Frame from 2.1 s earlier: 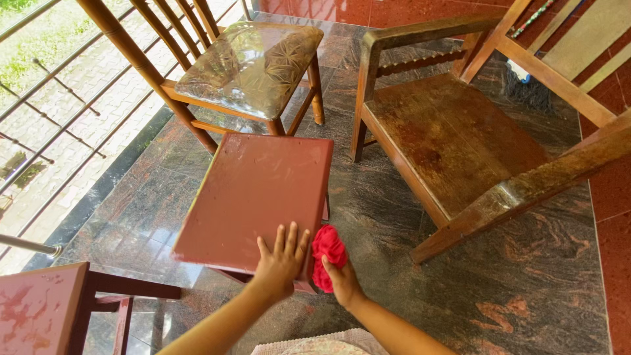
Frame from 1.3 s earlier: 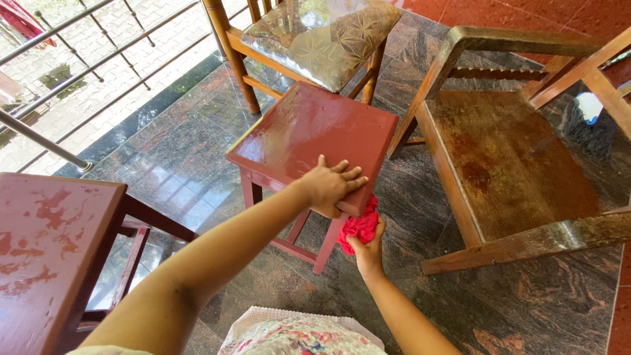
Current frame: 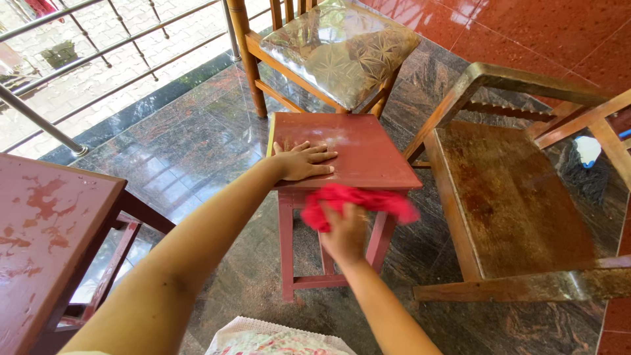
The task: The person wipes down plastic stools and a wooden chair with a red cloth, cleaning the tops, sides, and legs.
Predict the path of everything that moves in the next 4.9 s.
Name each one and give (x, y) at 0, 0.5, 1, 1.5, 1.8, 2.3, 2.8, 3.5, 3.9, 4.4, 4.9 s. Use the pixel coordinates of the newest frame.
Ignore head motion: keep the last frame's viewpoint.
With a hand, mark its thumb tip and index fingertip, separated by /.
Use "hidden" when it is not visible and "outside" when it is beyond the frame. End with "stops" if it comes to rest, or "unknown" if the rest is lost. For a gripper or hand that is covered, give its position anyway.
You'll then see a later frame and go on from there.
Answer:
red cloth: (355, 202) (384, 202) (291, 221) (286, 229) (293, 239) (299, 263) (308, 235) (325, 223) (323, 227) (322, 224) (293, 187)
reddish-brown plastic stool: (337, 173) (334, 174) (338, 172) (341, 173) (341, 173) (343, 170) (337, 164) (334, 163) (331, 159) stops
left hand: (329, 173)/(333, 152) (329, 173)/(334, 154) (332, 170)/(334, 153) (334, 171)/(335, 153) (334, 170)/(334, 151) (336, 171)/(336, 152) (332, 193)/(339, 161) (334, 184)/(323, 159) stops
right hand: (321, 218)/(324, 201) (369, 215)/(379, 199) (286, 241)/(271, 225) (291, 244)/(279, 231) (300, 252)/(288, 237) (308, 274)/(298, 261) (296, 244)/(305, 219) (317, 231)/(320, 226) (321, 221)/(318, 203) (310, 194)/(306, 186) (312, 184)/(305, 182)

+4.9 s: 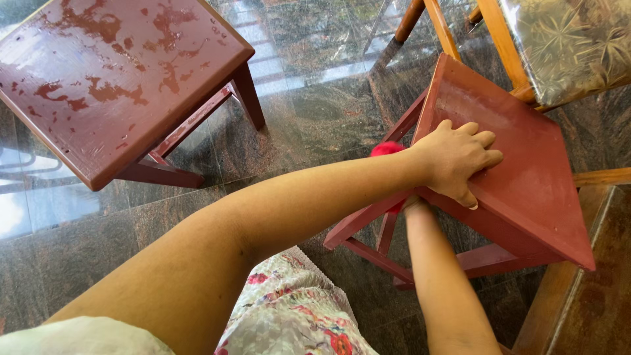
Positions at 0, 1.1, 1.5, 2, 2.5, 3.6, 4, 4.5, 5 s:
red cloth: (387, 151) (436, 194) (380, 212) (441, 217) (479, 244) (420, 208) (384, 197) (494, 252) (498, 258)
reddish-brown plastic stool: (491, 173) (488, 183) (494, 184) (487, 185) (484, 190) (482, 191) (484, 193) (488, 191) (492, 193)
left hand: (467, 207)/(488, 165) (468, 210)/(493, 171) (472, 212)/(496, 172) (495, 167)/(470, 170) (481, 180)/(477, 169) (479, 172)/(478, 165) (479, 174)/(476, 168) (447, 204)/(485, 172) (448, 208)/(482, 173)
right hand: (410, 163)/(402, 154) (378, 177)/(377, 159) (388, 216)/(383, 192) (419, 216)/(462, 207) (470, 248)/(499, 241) (424, 223)/(435, 208) (379, 196)/(378, 180) (479, 254)/(519, 254) (485, 260)/(523, 262)

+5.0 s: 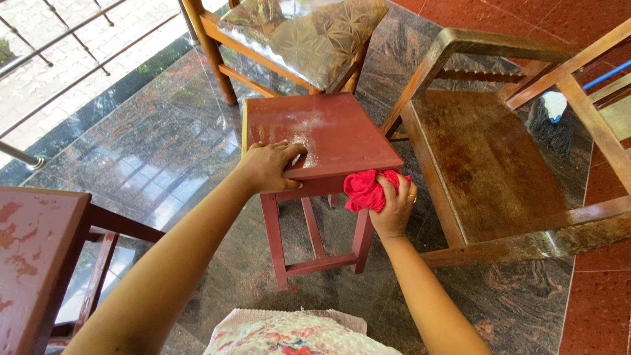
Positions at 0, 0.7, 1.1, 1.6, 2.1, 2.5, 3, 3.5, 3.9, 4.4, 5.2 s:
red cloth: (370, 189) (370, 210) (381, 180) (387, 195) (358, 225) (363, 229) (366, 225) (362, 233) (359, 215) (381, 198) (385, 207)
left hand: (299, 188)/(302, 150) (298, 187)/(309, 145) (322, 190)/(315, 146) (326, 185)/(316, 147) (327, 187)/(317, 147) (328, 188)/(316, 149) (329, 194)/(321, 153) (328, 187)/(320, 145) (327, 185)/(319, 145) stops
right hand: (367, 197)/(380, 180) (373, 214)/(381, 204) (388, 179)/(403, 168) (396, 195)/(417, 182) (365, 237)/(356, 219) (354, 242)/(353, 230) (351, 237)/(352, 228) (348, 247)/(349, 235) (356, 231)/(357, 226) (390, 217)/(381, 192) (389, 211)/(395, 195)

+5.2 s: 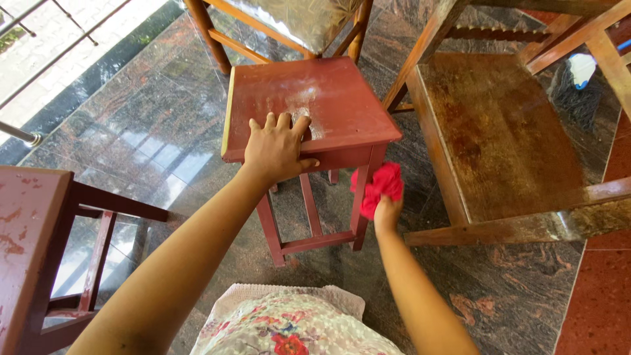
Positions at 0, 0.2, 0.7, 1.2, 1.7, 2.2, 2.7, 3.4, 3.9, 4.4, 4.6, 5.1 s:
red cloth: (381, 186) (377, 205) (369, 200) (346, 185) (344, 186) (376, 182) (377, 192) (382, 145) (368, 162) (334, 162) (361, 159) (360, 179)
reddish-brown plastic stool: (308, 133) (307, 129) (303, 126) (306, 126) (308, 126) (303, 127) (304, 129) (299, 134) (300, 132) (305, 131) (315, 128) (321, 146)
left hand: (316, 167)/(302, 125) (316, 166)/(302, 125) (312, 164)/(316, 123) (313, 165)/(317, 125) (311, 164)/(317, 124) (313, 167)/(317, 126) (315, 164)/(319, 123) (313, 166)/(316, 128) (316, 150)/(310, 115) (231, 133)/(252, 120) (215, 149)/(251, 114) (269, 209)/(310, 164)
right hand: (385, 191)/(392, 174) (379, 203)/(378, 194) (373, 188)/(364, 185) (368, 157)/(353, 161) (356, 139)/(342, 143) (383, 145)/(363, 145) (382, 189)/(377, 186) (357, 157)/(393, 147) (349, 167)/(371, 158) (333, 182)/(336, 163) (351, 172)/(363, 158) (341, 185)/(369, 173)

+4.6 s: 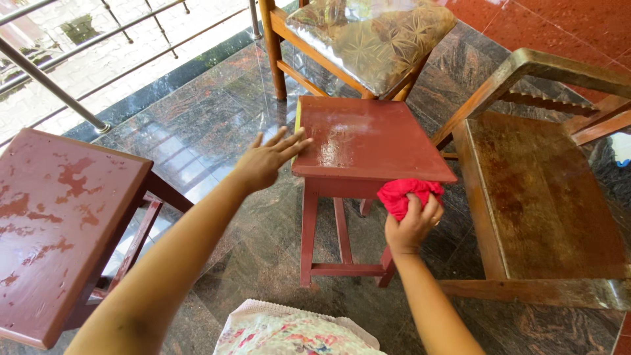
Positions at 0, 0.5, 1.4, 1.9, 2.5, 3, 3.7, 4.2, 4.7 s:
red cloth: (406, 195) (402, 214) (438, 252) (473, 249) (450, 218) (440, 215) (361, 197) (375, 199) (372, 197)
reddish-brown plastic stool: (365, 160) (368, 177) (389, 180) (386, 194) (370, 183) (376, 175) (376, 171) stops
left hand: (274, 165)/(311, 139) (314, 228)/(359, 192) (402, 252)/(431, 209) (314, 182)/(312, 177) (322, 159)/(291, 164) (335, 161)/(342, 152) (335, 159)/(341, 150) (335, 160)/(340, 152) (341, 166)/(343, 152)
right hand: (394, 205)/(408, 194) (382, 217)/(411, 210) (391, 262)/(424, 226) (426, 267)/(437, 239) (428, 224)/(434, 200) (410, 213)/(437, 210) (370, 206)/(372, 188) (364, 208)/(366, 190) (373, 210)/(376, 196)

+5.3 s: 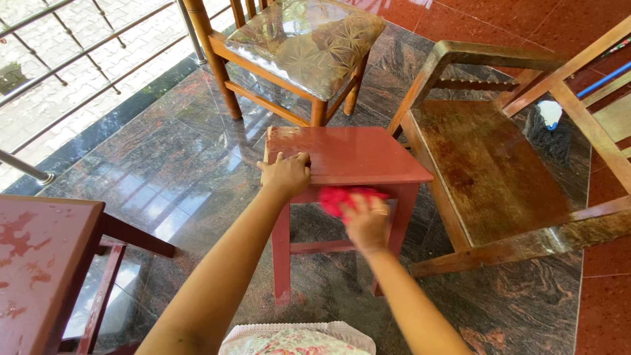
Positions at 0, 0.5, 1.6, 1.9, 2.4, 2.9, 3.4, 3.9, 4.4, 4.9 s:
red cloth: (345, 199) (326, 197) (385, 242) (410, 213) (408, 226) (406, 240) (400, 214) (399, 256) (395, 275) (382, 246)
left hand: (304, 169)/(302, 166) (318, 178)/(313, 160) (322, 193)/(317, 158) (324, 193)/(319, 159) (321, 192)/(322, 161) (319, 194)/(321, 163) (322, 191)/(324, 161) (316, 186)/(319, 157) stops
right hand: (349, 213)/(344, 204) (331, 211)/(327, 200) (385, 252)/(379, 234) (382, 220)/(381, 208) (382, 232)/(388, 222) (379, 248)/(383, 240) (405, 233)/(394, 210) (408, 264)/(406, 251) (396, 282)/(404, 271) (387, 263)/(386, 252)

